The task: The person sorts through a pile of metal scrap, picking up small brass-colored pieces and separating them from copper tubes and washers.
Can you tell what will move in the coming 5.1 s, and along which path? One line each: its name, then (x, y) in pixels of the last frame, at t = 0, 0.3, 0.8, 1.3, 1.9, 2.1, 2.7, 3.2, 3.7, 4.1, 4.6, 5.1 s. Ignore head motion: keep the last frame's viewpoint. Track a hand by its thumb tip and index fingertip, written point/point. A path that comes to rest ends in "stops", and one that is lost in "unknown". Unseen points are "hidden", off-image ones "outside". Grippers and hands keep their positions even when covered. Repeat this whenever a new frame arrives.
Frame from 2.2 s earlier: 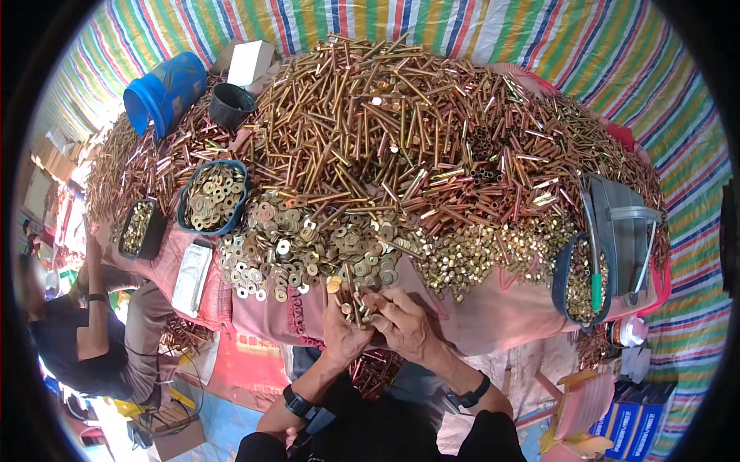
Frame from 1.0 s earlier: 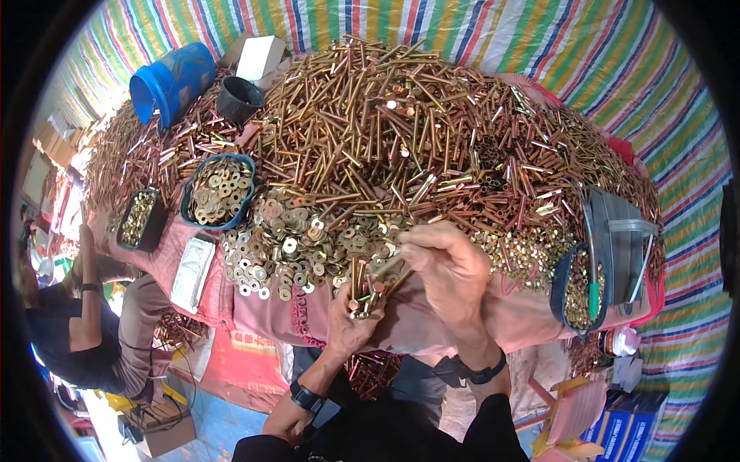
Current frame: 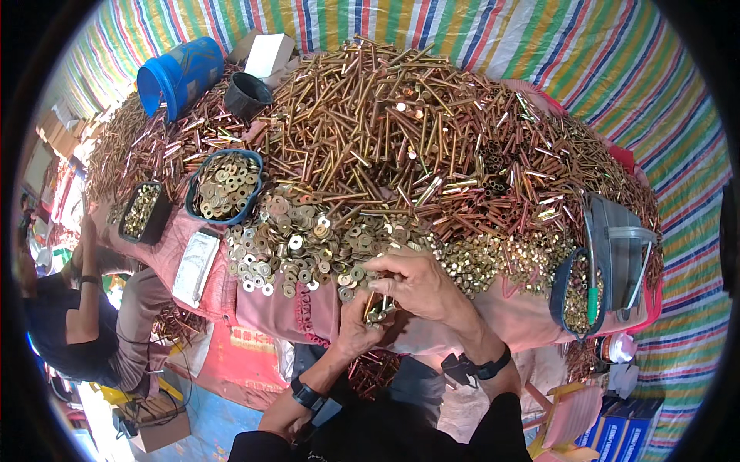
bundle of brass-colored bolts: (377, 306) (370, 305) (350, 298) (353, 308) (375, 319) (381, 315) (378, 307) (375, 316) (380, 321) (381, 324) (378, 319) (375, 317)
copper-colored sleeve tube: hidden hidden hidden hidden hidden hidden hidden hidden hidden hidden (473, 229) (415, 304)
left hand: (391, 323)/(388, 294) (389, 307)/(381, 285) (374, 296)/(357, 283) (376, 309)/(366, 295) (386, 319)/(381, 300) (400, 321)/(389, 300) (396, 317)/(390, 301) (396, 317)/(385, 300) (397, 322)/(391, 302) (397, 322)/(388, 305) (395, 321)/(387, 306) (395, 316)/(384, 304)
right hand: (372, 284)/(367, 266) (433, 234)/(435, 222) (384, 310)/(387, 305) (386, 318)/(389, 313) (397, 280)/(398, 274) (398, 283)/(399, 277) (413, 267)/(415, 263) (410, 297)/(407, 292) (401, 306)/(404, 301) (417, 290)/(419, 287) (464, 233)/(469, 224) (430, 316)/(430, 297)

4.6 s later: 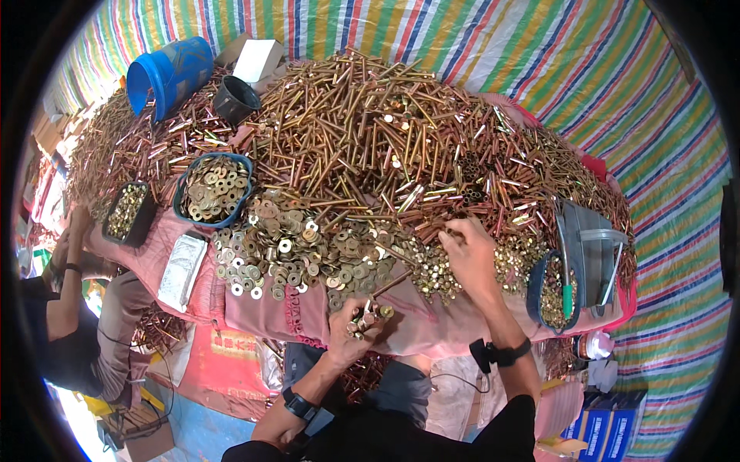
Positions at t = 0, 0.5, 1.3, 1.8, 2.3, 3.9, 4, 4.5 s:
copper-colored sleeve tube: (453, 233) (399, 305) (393, 310) hidden hidden hidden hidden hidden
right hand: (444, 236)/(449, 229) (413, 316)/(413, 298) (398, 309)/(407, 281) (387, 319)/(391, 286) (419, 287)/(416, 278) (386, 314)/(396, 299) (389, 314)/(399, 302) (387, 320)/(401, 311)

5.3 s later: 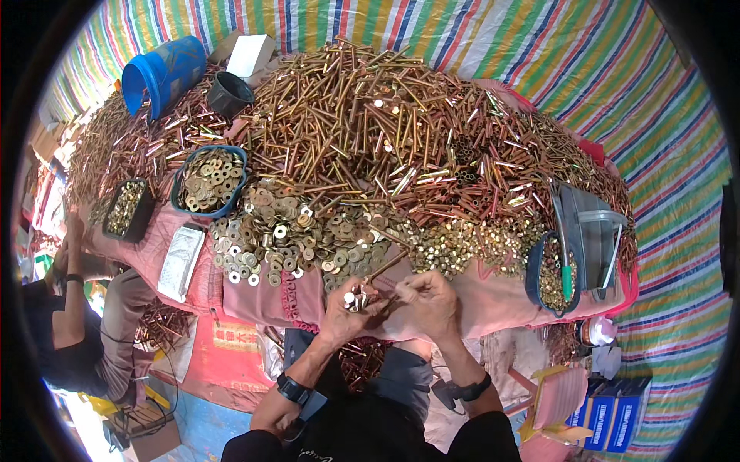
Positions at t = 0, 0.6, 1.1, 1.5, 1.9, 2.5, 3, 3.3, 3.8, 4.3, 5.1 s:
bundle of brass-colored bolts: (358, 299) (347, 300) (347, 302) (350, 301) (342, 296) (346, 296) (347, 294) (349, 289) (351, 288) (351, 286) (357, 289)
long brass-colored bolt: (388, 264) (388, 264) (392, 258) (384, 227) (381, 257) hidden hidden hidden hidden hidden hidden
left hand: (385, 303)/(372, 296) (368, 302)/(359, 290) (368, 304)/(362, 289) (370, 303)/(364, 293) (366, 293)/(357, 285) (367, 300)/(356, 284) (370, 294)/(359, 284) (370, 292)/(362, 279) (371, 292)/(365, 274) stops
right hand: (398, 286)/(408, 283) (400, 268)/(394, 259) (401, 252)/(402, 246) (389, 240)/(399, 234) (381, 262)/(382, 259) (376, 298)/(373, 290) (386, 265)/(391, 260) (393, 265)/(391, 267) (377, 273)/(377, 267) (384, 270)/(382, 266) (401, 255)/(400, 252)

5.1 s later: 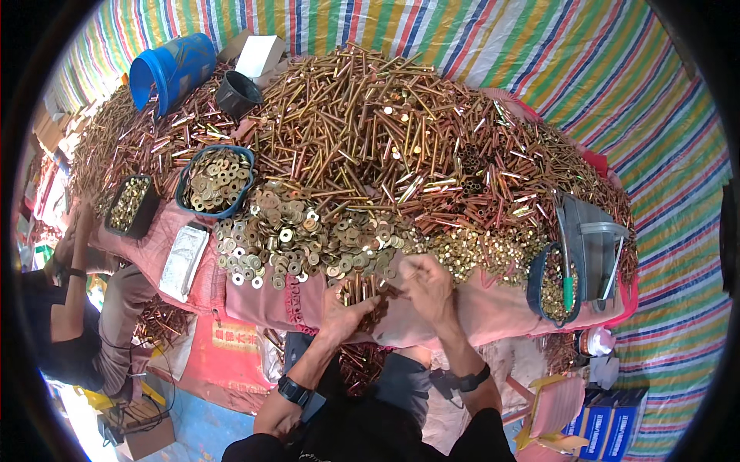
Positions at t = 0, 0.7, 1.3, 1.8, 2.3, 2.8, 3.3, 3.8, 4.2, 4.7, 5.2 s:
copper-colored sleeve tube: hidden (440, 223) (390, 277) hidden hidden hidden hidden hidden hidden hidden hidden
right hand: (405, 262)/(405, 260) (430, 225)/(433, 220) (385, 278)/(388, 253) (378, 284)/(373, 273) (424, 280)/(423, 272) (408, 256)/(408, 244) (391, 277)/(387, 265) (388, 280)/(389, 266) (384, 281)/(391, 268) (385, 285)/(394, 279) (413, 277)/(414, 274)

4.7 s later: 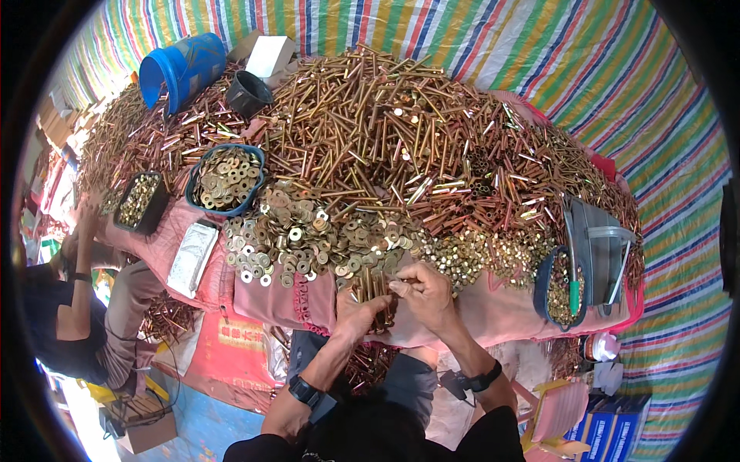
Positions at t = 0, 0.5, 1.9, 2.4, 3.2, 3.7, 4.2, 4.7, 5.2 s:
bundle of brass-colored bolts: (372, 296) (364, 295) (367, 295) (355, 291) (365, 293) (371, 294) stops
left hand: (389, 297)/(387, 287) (383, 294)/(379, 281) (390, 297)/(380, 282) (374, 283)/(367, 276) (388, 297)/(382, 287) (389, 296)/(386, 285) stops
right hand: (392, 286)/(402, 279) (420, 278)/(422, 275) (408, 265)/(412, 255) (388, 294)/(387, 288) (406, 276)/(406, 267) (402, 283)/(399, 289) (406, 274)/(403, 282) (408, 273)/(403, 283) (442, 240)/(434, 225)

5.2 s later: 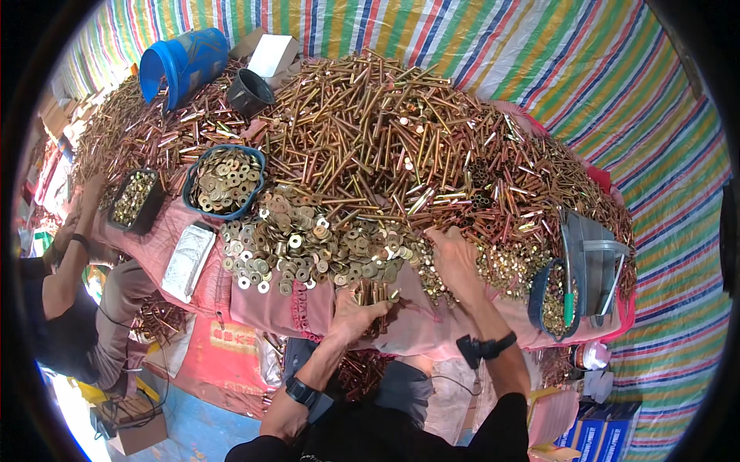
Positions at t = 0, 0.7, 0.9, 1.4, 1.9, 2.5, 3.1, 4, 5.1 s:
copper-colored sleeve tube: (430, 234) (408, 298) (407, 307) (409, 280) hidden hidden hidden hidden hidden
small brass nut: hidden hidden hidden hidden hidden hidden (413, 276) (398, 292) (390, 288)
right hand: (441, 251)/(434, 236) (413, 297)/(419, 289) (421, 315)/(419, 303) (411, 283)/(430, 242) (396, 297)/(391, 272) (426, 273)/(434, 274) (411, 278)/(412, 271) (399, 293)/(399, 282) (398, 294)/(394, 282)

